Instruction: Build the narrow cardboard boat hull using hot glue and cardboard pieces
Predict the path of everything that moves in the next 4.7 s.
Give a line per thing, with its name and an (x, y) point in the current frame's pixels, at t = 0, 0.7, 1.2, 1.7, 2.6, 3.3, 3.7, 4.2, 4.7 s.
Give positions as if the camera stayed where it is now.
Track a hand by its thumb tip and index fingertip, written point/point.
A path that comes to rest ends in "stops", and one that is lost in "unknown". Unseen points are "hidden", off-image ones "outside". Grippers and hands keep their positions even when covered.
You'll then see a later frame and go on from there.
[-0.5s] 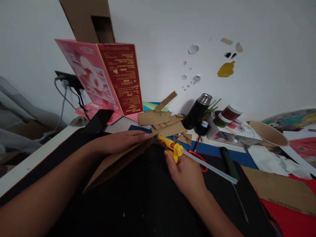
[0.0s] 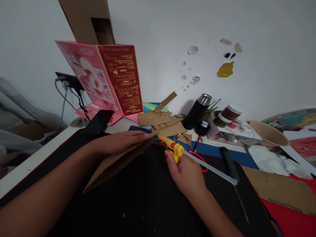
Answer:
narrow cardboard boat hull: (118, 163) (119, 163) (120, 163) (120, 163) (121, 160) (120, 143) (126, 148) (134, 156) (136, 161)
yellow hot glue gun: (172, 148) (168, 151) (165, 152) (163, 155) (169, 150) (173, 145) (163, 152) (163, 153) (159, 161)
left hand: (151, 135)/(153, 141) (151, 135)/(154, 139) (152, 136)/(155, 141) (153, 136)/(156, 141) (151, 133)/(154, 137) (133, 104)/(144, 116) (140, 110)/(152, 123) (145, 122)/(155, 135) (152, 125)/(156, 146)
right hand: (167, 151)/(168, 153) (164, 154)/(165, 155) (161, 156)/(162, 159) (158, 159)/(160, 162) (163, 154)/(164, 163) (168, 143)/(163, 153) (157, 149)/(153, 163) (157, 155)/(161, 168) (160, 155)/(162, 161)

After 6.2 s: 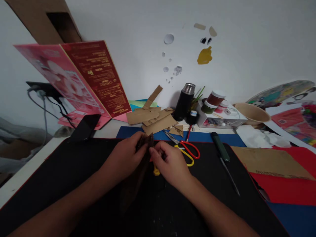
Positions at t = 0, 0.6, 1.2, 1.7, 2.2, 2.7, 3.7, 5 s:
narrow cardboard boat hull: (136, 176) (133, 180) (131, 182) (132, 184) stops
right hand: (150, 149)/(154, 157) (152, 145)/(152, 149) (149, 147)/(150, 151) (149, 149)/(149, 154) stops

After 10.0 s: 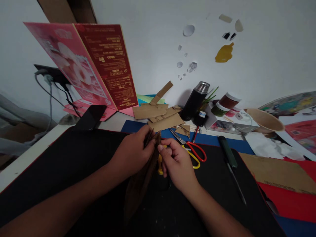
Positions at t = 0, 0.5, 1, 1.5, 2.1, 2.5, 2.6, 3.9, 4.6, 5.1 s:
narrow cardboard boat hull: (141, 179) (141, 179) (141, 178) (143, 178) (142, 178) (142, 176) (142, 175) (139, 173) (138, 173) (140, 176)

